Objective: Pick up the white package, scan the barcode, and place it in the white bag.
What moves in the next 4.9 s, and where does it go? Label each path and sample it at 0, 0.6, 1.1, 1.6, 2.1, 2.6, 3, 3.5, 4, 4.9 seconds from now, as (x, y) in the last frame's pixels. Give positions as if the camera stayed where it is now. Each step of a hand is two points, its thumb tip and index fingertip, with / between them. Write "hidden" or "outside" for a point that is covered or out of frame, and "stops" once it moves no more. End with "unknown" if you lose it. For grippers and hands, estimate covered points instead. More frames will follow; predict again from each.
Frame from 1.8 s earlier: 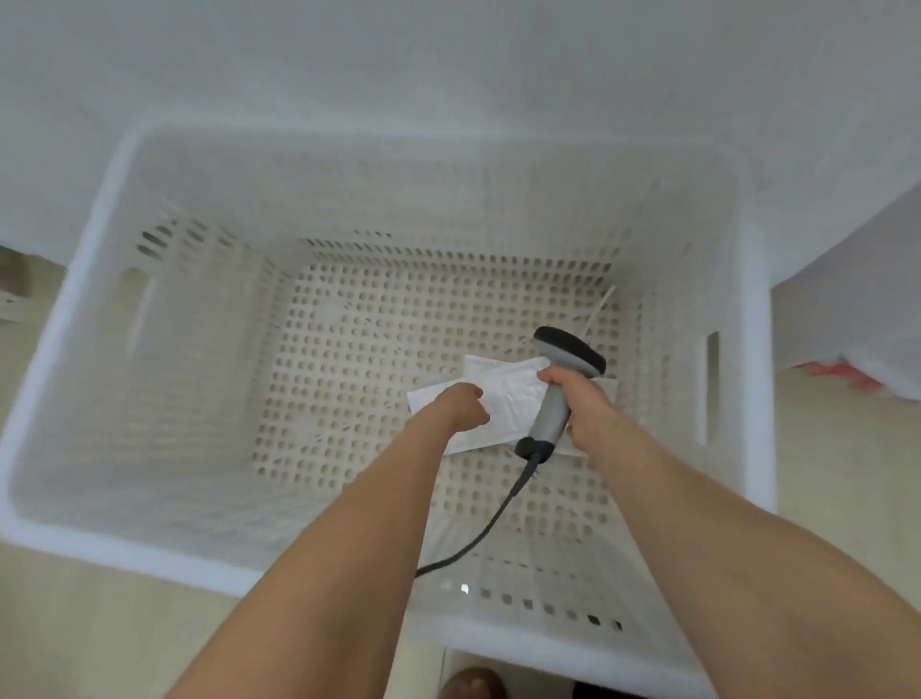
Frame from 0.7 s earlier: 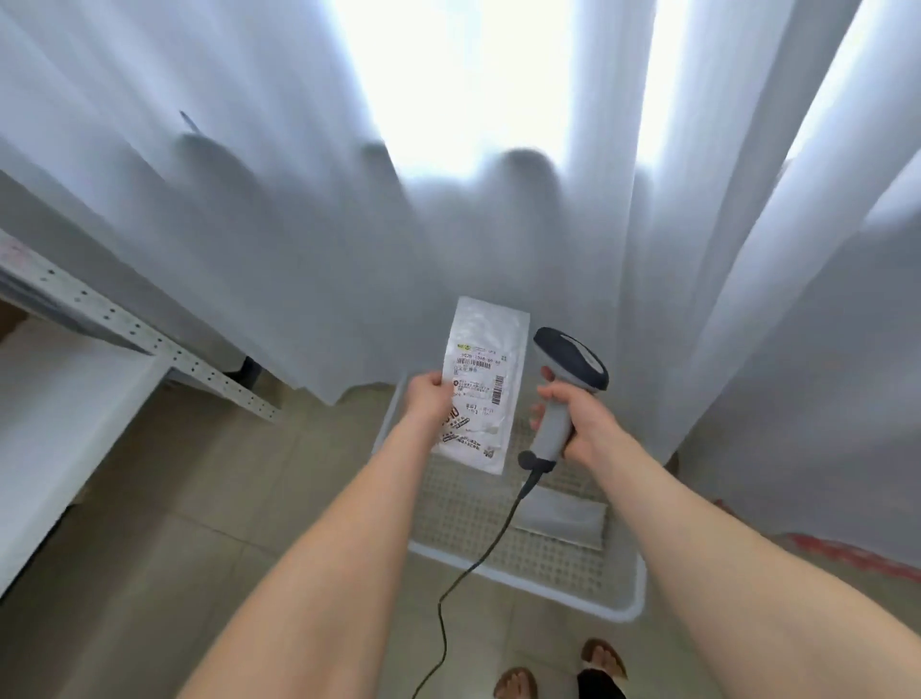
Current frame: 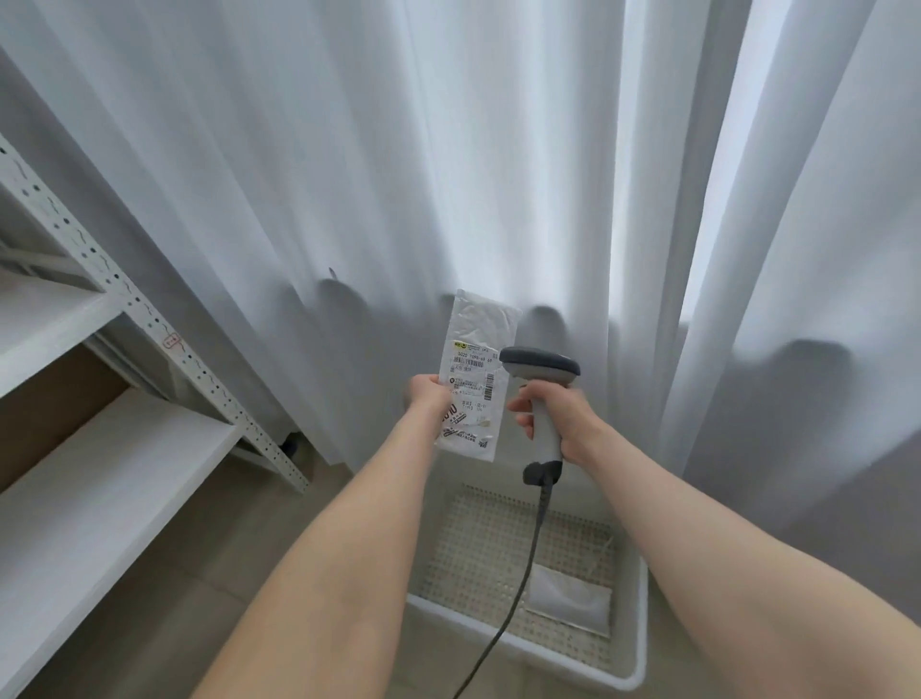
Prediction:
gray corded barcode scanner: (543, 399) (526, 398) (514, 403) (501, 416) (503, 532) outside outside outside outside outside
flat white package with yellow-marked label: (475, 376) (459, 375) (451, 376) (443, 384) (415, 454) (331, 616) (241, 655) outside outside outside
left hand: (443, 389)/(456, 383) (430, 391)/(438, 383) (424, 395)/(432, 387) (411, 408)/(421, 400) (394, 479)/(396, 472) (294, 659)/(304, 646) outside/(222, 671) outside outside outside
right hand: (521, 399)/(518, 395) (502, 395)/(501, 397) (488, 401)/(490, 401) (476, 415)/(475, 414) (467, 524)/(466, 524) outside outside outside outside outside

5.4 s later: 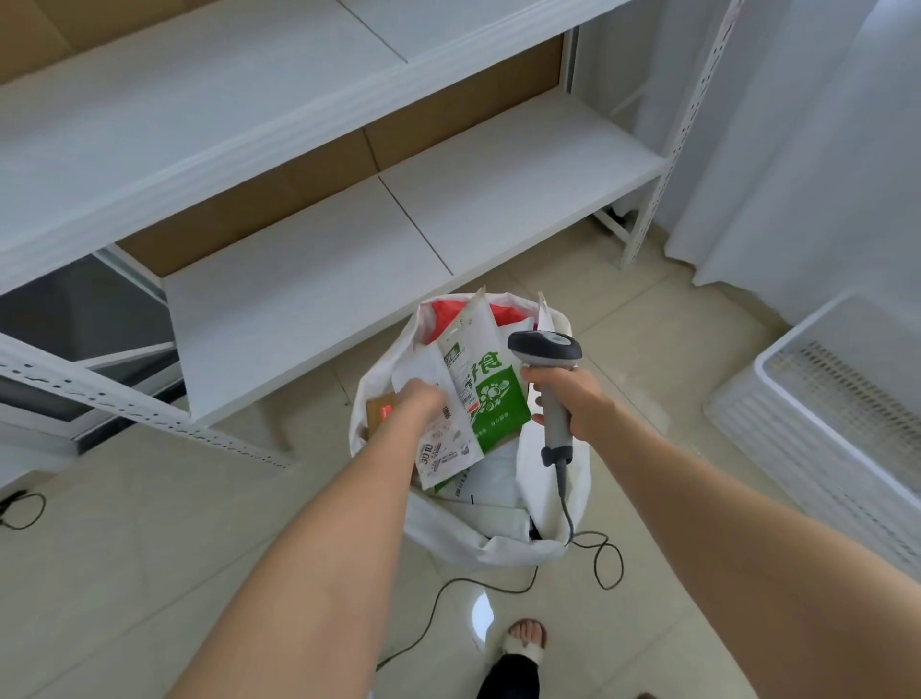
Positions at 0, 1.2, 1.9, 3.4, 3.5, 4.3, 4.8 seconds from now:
gray corded barcode scanner: (551, 385) outside outside outside outside outside outside
padded white package with barcode label: (897, 497) (897, 497) (897, 497) outside outside outside outside
left hand: (438, 393)/(435, 405) outside outside outside outside outside outside
right hand: (520, 379)/(529, 377) outside outside outside outside outside outside

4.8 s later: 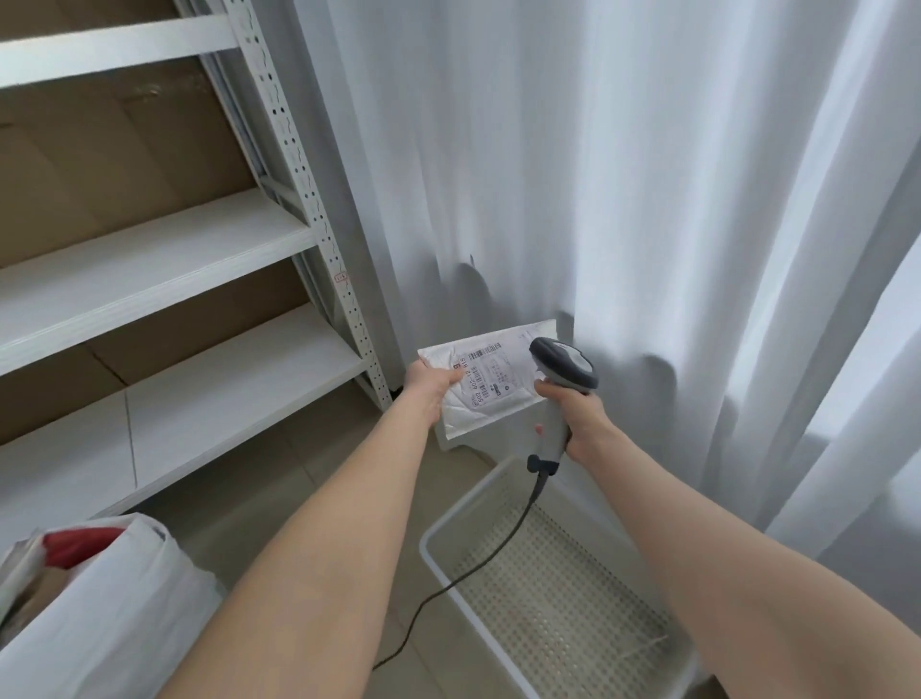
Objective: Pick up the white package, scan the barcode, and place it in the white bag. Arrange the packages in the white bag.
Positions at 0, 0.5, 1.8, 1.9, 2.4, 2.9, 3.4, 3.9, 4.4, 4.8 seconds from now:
gray corded barcode scanner: (558, 398) (513, 389) (446, 409) (434, 421) (265, 564) outside outside (18, 596) outside outside
padded white package with barcode label: (489, 378) (449, 380) (370, 412) (347, 436) (99, 647) outside outside outside outside outside
left hand: (464, 379)/(455, 370) (427, 365)/(422, 360) (359, 382)/(351, 379) (350, 393)/(338, 387) (162, 523)/(176, 496) outside outside outside outside outside
right hand: (532, 387)/(541, 382) (485, 381)/(486, 382) (415, 409)/(424, 400) (403, 422)/(413, 410) (221, 577)/(236, 564) outside outside outside/(12, 595) outside outside

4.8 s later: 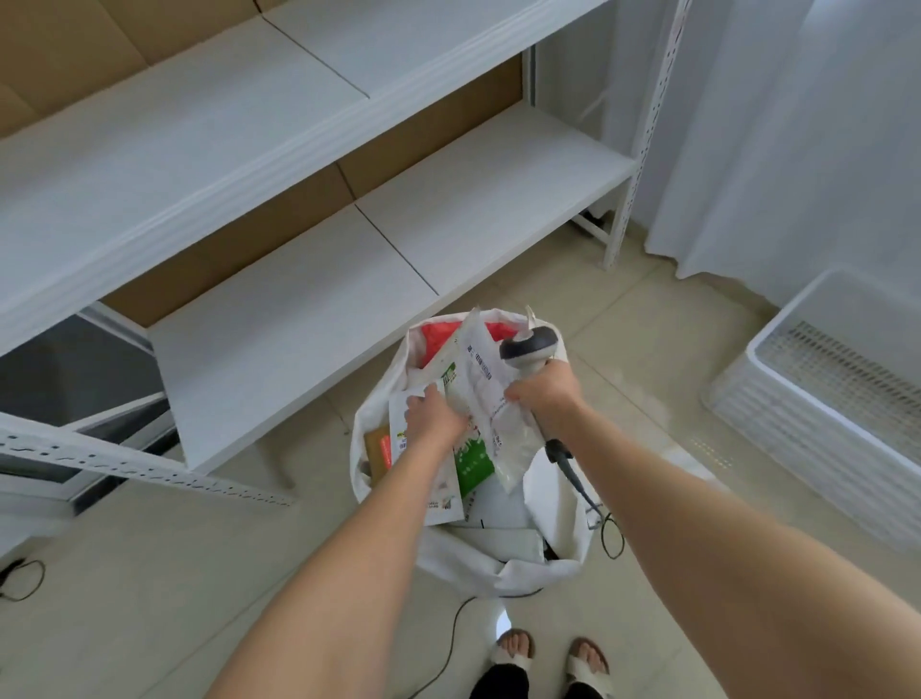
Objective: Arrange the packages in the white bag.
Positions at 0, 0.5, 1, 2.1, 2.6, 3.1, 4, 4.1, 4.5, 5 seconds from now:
gray corded barcode scanner: (537, 375) (489, 401) (468, 405) (574, 489) (559, 489) (568, 501) (558, 526) (558, 523) (559, 513) (540, 518)
flat white package with yellow-marked label: (424, 457) (400, 463) (419, 469) stops
padded white package with barcode label: (498, 404) (418, 435) (402, 452) (434, 455) stops
large white woven bag: (472, 461) (472, 461) (500, 454) (478, 451) (472, 450) (474, 457) (470, 476) stops
left hand: (462, 414)/(433, 388) (389, 441)/(341, 435) (382, 435)/(379, 442) (384, 434)/(415, 461) (417, 464)/(417, 487) (412, 485)/(404, 499) (411, 516)/(415, 542) (404, 507)/(412, 522) (403, 484)/(410, 507) (465, 519)/(460, 532)
right hand: (510, 395)/(521, 384) (483, 421)/(495, 412) (467, 429)/(481, 408) (555, 490)/(568, 488) (541, 494)/(553, 495) (550, 501)/(562, 504) (541, 534)/(547, 529) (541, 531)/(545, 525) (539, 523)/(555, 521) (518, 526)/(527, 520)

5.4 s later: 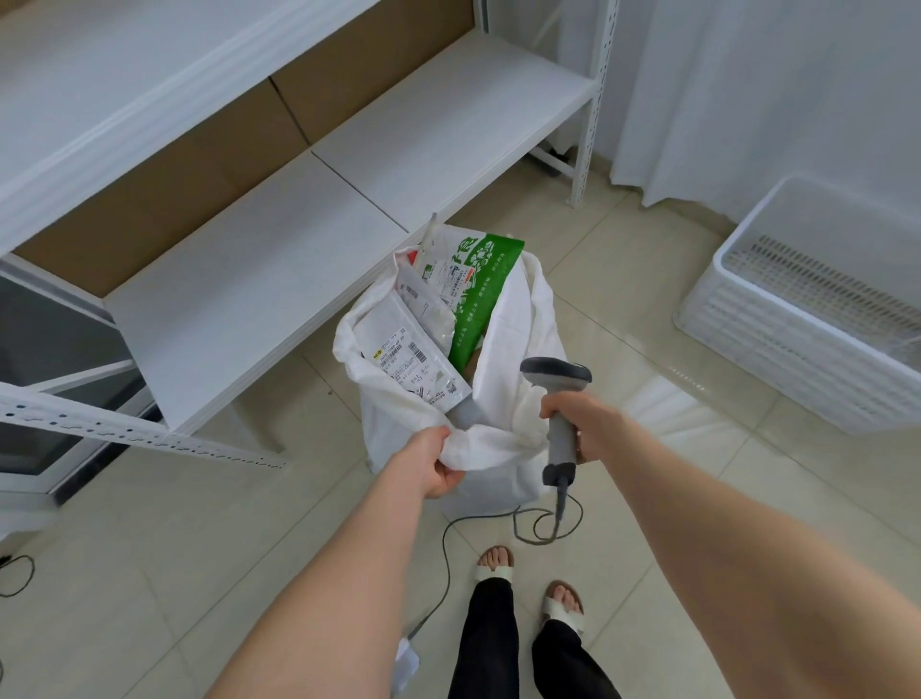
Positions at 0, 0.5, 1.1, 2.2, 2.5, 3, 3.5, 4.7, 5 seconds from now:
gray corded barcode scanner: (558, 408) (534, 402) (539, 335) (539, 258) (527, 263) (534, 244) (516, 273) (529, 276) (551, 264)
flat white package with yellow-marked label: (410, 356) (410, 356) (412, 355) (444, 393) stops
large white woven bag: (453, 382) (459, 381) (450, 388) (473, 347) (480, 354) (458, 345) (481, 373) (479, 372) (491, 343)
left hand: (456, 431)/(463, 443) (452, 393)/(470, 434) (385, 364)/(369, 364) (453, 248)/(444, 238) (430, 271)/(414, 291) (375, 265)/(373, 276) (433, 306)/(438, 312) (479, 271)/(467, 272) (445, 217)/(465, 215)
right hand: (540, 418)/(547, 413) (515, 409)/(518, 408) (519, 345)/(522, 340) (521, 255)/(525, 264) (512, 266)/(513, 275) (516, 242)/(517, 246) (500, 274)/(504, 273) (514, 272)/(519, 280) (536, 265)/(536, 265)

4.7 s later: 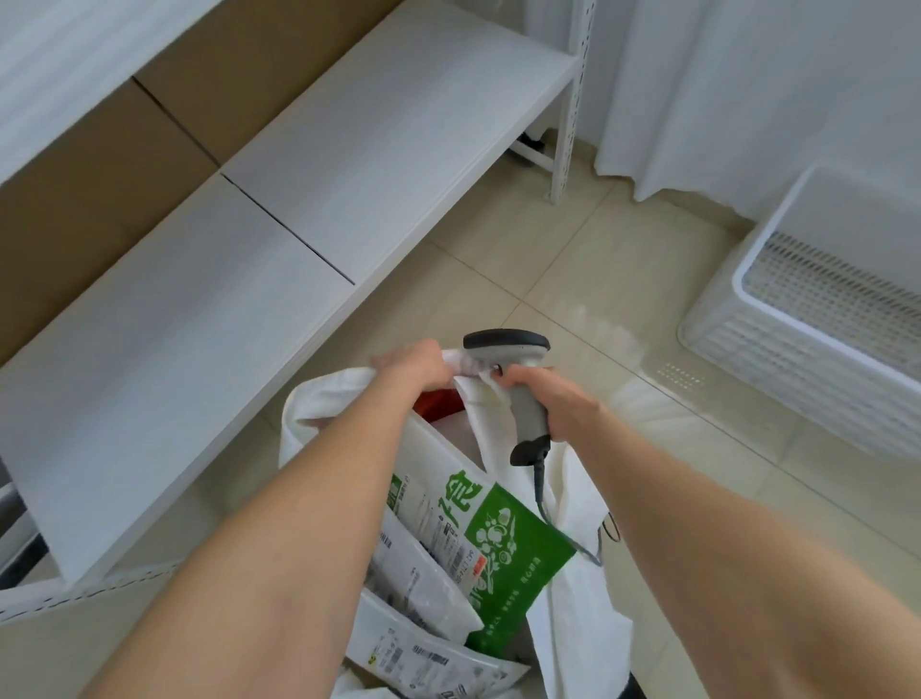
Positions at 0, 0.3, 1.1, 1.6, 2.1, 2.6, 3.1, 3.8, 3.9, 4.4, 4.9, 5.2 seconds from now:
gray corded barcode scanner: (518, 382) (549, 373) (519, 371) (510, 409) (528, 522) (514, 489) (509, 443) (468, 519) (468, 493) (467, 416) (465, 419) (388, 329)
large white woven bag: (460, 533) (474, 509) (442, 528) (407, 532) (420, 569) (376, 551) (364, 605) (407, 655) (390, 676) (414, 598) (394, 512) (320, 492)
left hand: (447, 371)/(431, 367) (391, 313)/(419, 305) (313, 499)/(271, 507) (220, 531)/(223, 527) (317, 561)/(321, 578) (266, 561)/(268, 553) (209, 627)/(211, 624) (365, 647)/(350, 658) (323, 654)/(304, 671) (328, 458)/(278, 457) (217, 371)/(240, 357) (40, 331)/(62, 314)
right hand: (496, 381)/(505, 385) (527, 376)/(527, 373) (489, 380)/(495, 379) (482, 425)/(496, 419) (499, 541)/(499, 524) (470, 509)/(475, 487) (460, 464)/(471, 451) (412, 557)/(426, 532) (417, 524)/(423, 503) (422, 435)/(437, 425) (439, 438)/(452, 429) (363, 342)/(379, 336)

